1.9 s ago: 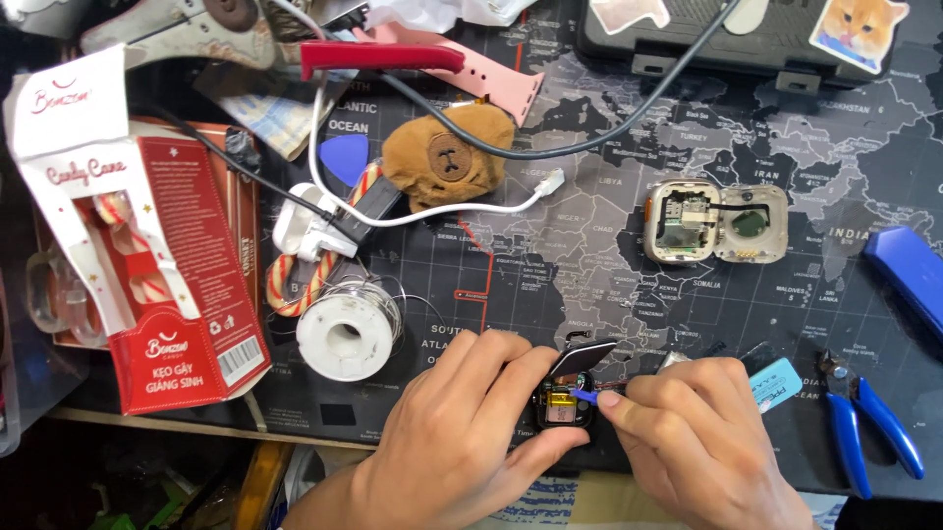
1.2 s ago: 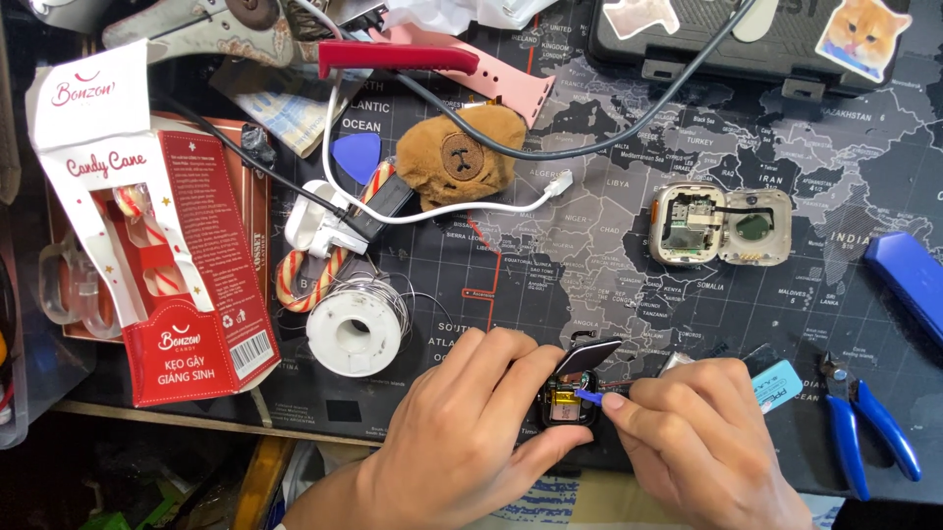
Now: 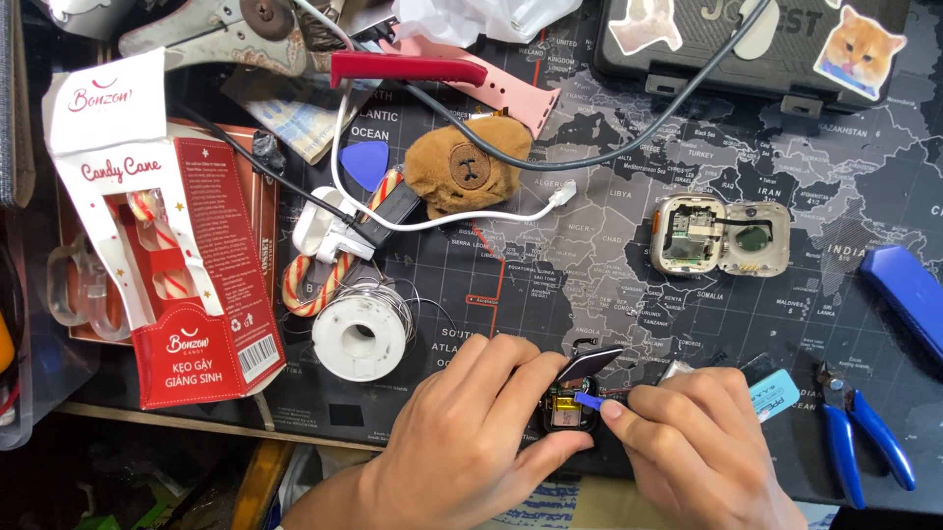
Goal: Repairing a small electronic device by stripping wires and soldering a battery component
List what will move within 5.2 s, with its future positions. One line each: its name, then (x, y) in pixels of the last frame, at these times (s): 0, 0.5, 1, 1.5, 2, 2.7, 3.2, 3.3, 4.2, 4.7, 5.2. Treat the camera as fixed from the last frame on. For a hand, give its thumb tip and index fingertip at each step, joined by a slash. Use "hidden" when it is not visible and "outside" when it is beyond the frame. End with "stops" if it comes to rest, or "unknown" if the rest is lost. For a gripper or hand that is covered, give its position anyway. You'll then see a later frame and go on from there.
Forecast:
black smartwatch: (569, 402) (567, 400) (575, 407) (576, 427) (575, 434) (584, 439) (592, 457) (590, 455) (729, 524) outside outside
thin blue plastic pry tool: (591, 400) (673, 390) (695, 357) stops
left hand: (592, 434)/(558, 363) (591, 435)/(557, 369) (590, 444)/(568, 379) (569, 474)/(564, 388) (519, 388)/(588, 403) (540, 430)/(580, 391) (560, 453)/(591, 414) (561, 457)/(590, 419) outside outside outside
right hand: (614, 422)/(615, 413) (690, 391)/(703, 394) (640, 406)/(648, 376) (615, 452)/(599, 449) (616, 465)/(621, 469) (627, 499)/(645, 482) (638, 506)/(657, 488) (641, 500)/(657, 487) outside/(764, 448) outside/(847, 482) outside/(807, 463)

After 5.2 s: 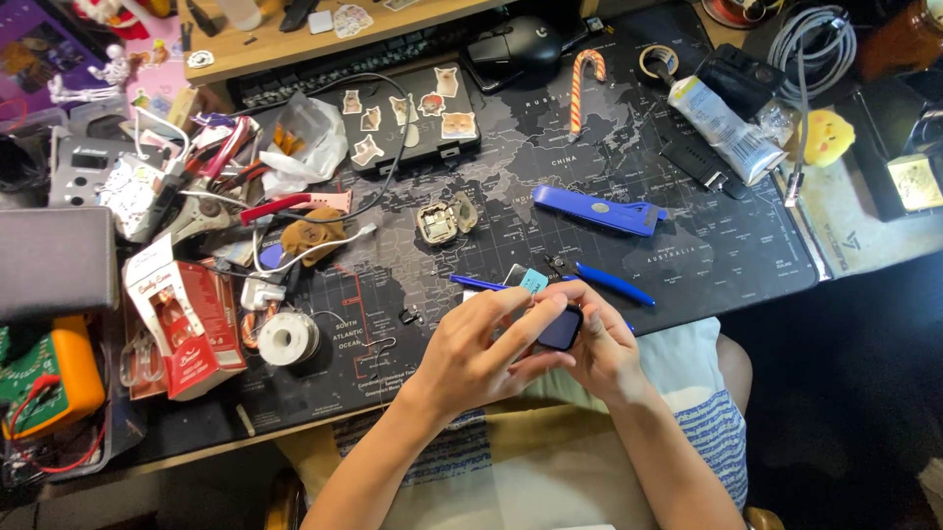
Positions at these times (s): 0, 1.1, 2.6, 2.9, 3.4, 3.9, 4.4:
black smartwatch: (558, 328) (541, 310) (543, 314) (541, 316) (539, 319) (540, 305) (540, 304)
left hand: (568, 362)/(557, 302) (543, 324)/(533, 284) (534, 331)/(535, 286) (530, 332)/(535, 289) (528, 334)/(533, 295) (530, 319)/(524, 276) (527, 317)/(522, 275)
right hand: (592, 307)/(544, 303) (572, 310)/(533, 283) (569, 311)/(532, 287) (570, 314)/(534, 289) (567, 323)/(535, 294) (560, 325)/(562, 289) (554, 332)/(562, 292)

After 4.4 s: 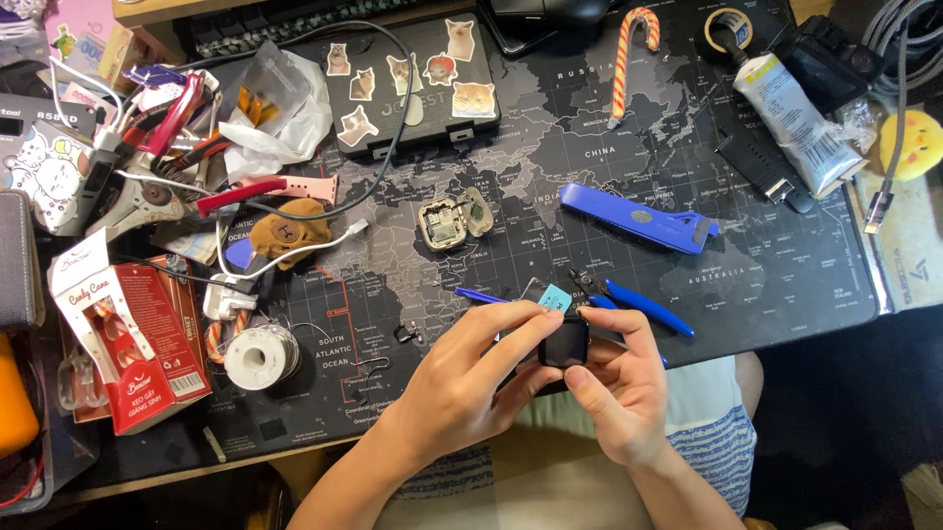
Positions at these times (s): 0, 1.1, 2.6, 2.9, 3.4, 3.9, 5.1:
black smartwatch: (564, 343) (536, 359) (565, 377) (567, 377) (567, 376) (563, 371) (561, 371)
left hand: (552, 370)/(550, 320) (545, 390)/(539, 341) (553, 408)/(530, 377) (550, 405)/(531, 373) (554, 405)/(535, 360) (551, 401)/(539, 350) (554, 400)/(542, 351)
right hand: (575, 369)/(586, 319) (533, 398)/(558, 337) (555, 417)/(618, 393) (553, 415)/(617, 398) (557, 413)/(618, 390) (552, 412)/(614, 386) (555, 413)/(611, 384)

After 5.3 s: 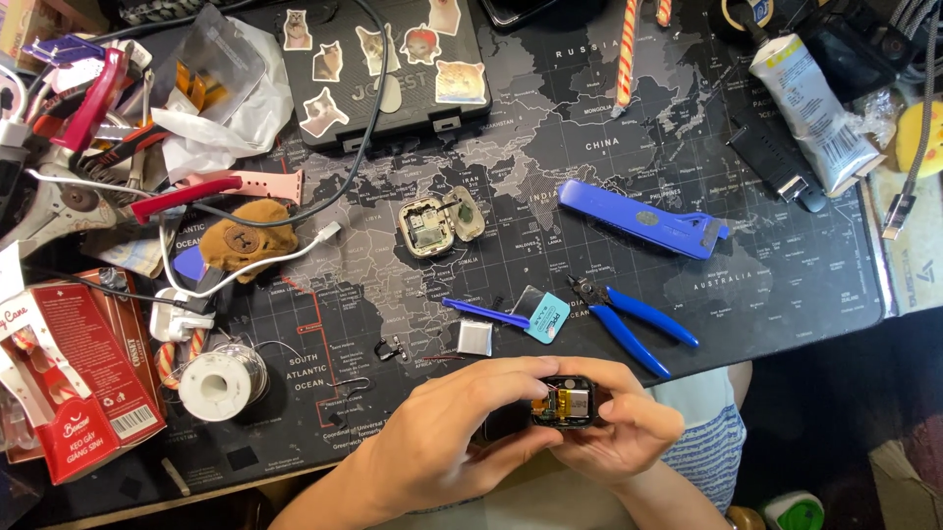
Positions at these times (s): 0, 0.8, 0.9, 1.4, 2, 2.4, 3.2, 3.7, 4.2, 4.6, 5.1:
black smartwatch: (561, 402) (536, 393) (539, 386) (523, 365) (412, 349) (353, 334) (354, 344) (363, 344) (352, 350) stops
small silver battery: (474, 337) (474, 337) (474, 337) (474, 337) (474, 337) (474, 337) (474, 337) (379, 359) (371, 351) stops
left hand: (556, 442)/(544, 389) (553, 424)/(541, 372) (559, 420)/(545, 366) (538, 408)/(529, 350) (436, 392)/(409, 356) (373, 368)/(343, 338) (370, 380)/(337, 342) (369, 381)/(341, 338) (366, 383)/(338, 338) (363, 384)/(333, 340) (355, 378)/(327, 337)
right hand: (552, 445)/(615, 410) (548, 437)/(597, 397) (551, 441)/(598, 394) (527, 414)/(574, 368) (522, 394)/(579, 360) (518, 412)/(524, 395) (445, 364)/(479, 337) (378, 377)/(369, 359) (363, 358)/(354, 348) stops

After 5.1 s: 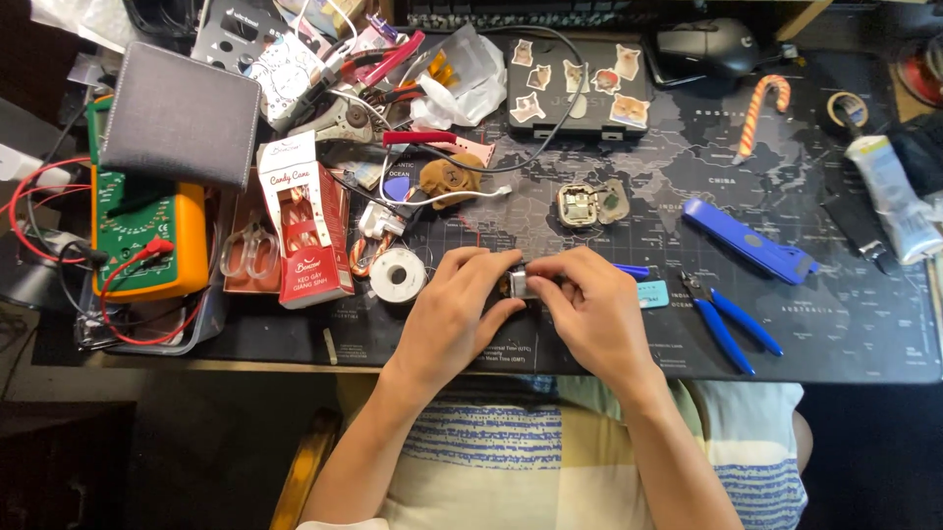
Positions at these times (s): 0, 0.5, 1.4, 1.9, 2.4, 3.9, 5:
small silver battery: (522, 283) (546, 288) (628, 299) (638, 307) (647, 320) (614, 329) (597, 330)
blue-handled flush cutters: (723, 318) (723, 318) (723, 318) (723, 318) (723, 318) (723, 318) (742, 360)
left hand: (518, 298)/(516, 254) (518, 295)/(512, 248) (523, 290)/(516, 245) (623, 313)/(621, 296) (631, 318)/(644, 306) (609, 315)/(621, 300) (606, 332)/(607, 328)
right hand: (532, 279)/(528, 270) (545, 297)/(560, 281) (632, 294)/(637, 317) (635, 309)/(640, 327) (667, 331)/(665, 324) (617, 337)/(623, 340) (743, 342)/(737, 321)

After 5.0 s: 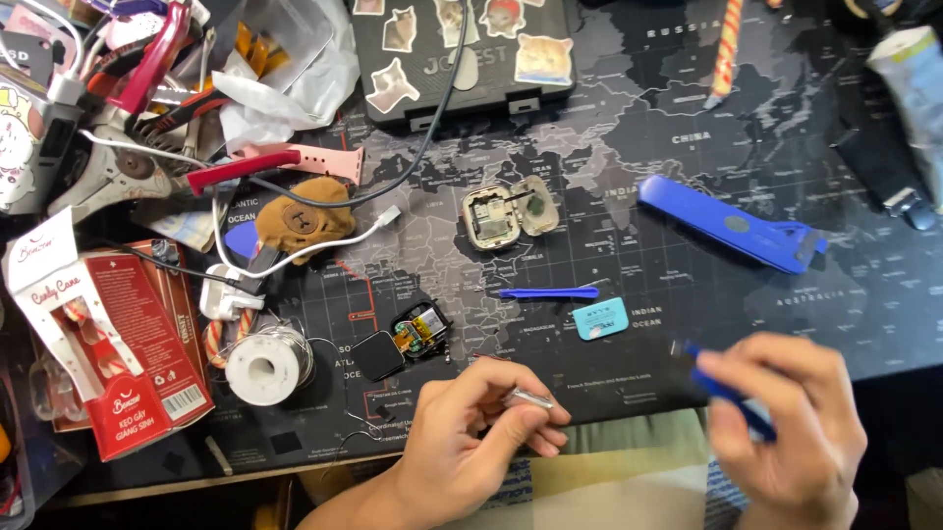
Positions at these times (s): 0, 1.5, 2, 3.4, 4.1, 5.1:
small silver battery: (530, 399) (543, 400) (542, 411) (545, 436) stops
blue-handled flush cutters: (725, 389) (655, 405) (654, 414) (597, 473) (602, 482) (679, 462)
left hand: (538, 408)/(542, 399) (549, 403)/(557, 395) (550, 414)/(555, 410) (546, 434)/(545, 415) (529, 446)/(526, 451) (536, 430)/(519, 420)
right hand: (723, 385)/(714, 354) (639, 424)/(681, 402) (643, 410)/(684, 424) (611, 450)/(603, 492) (607, 482)/(618, 506) (666, 480)/(686, 475)

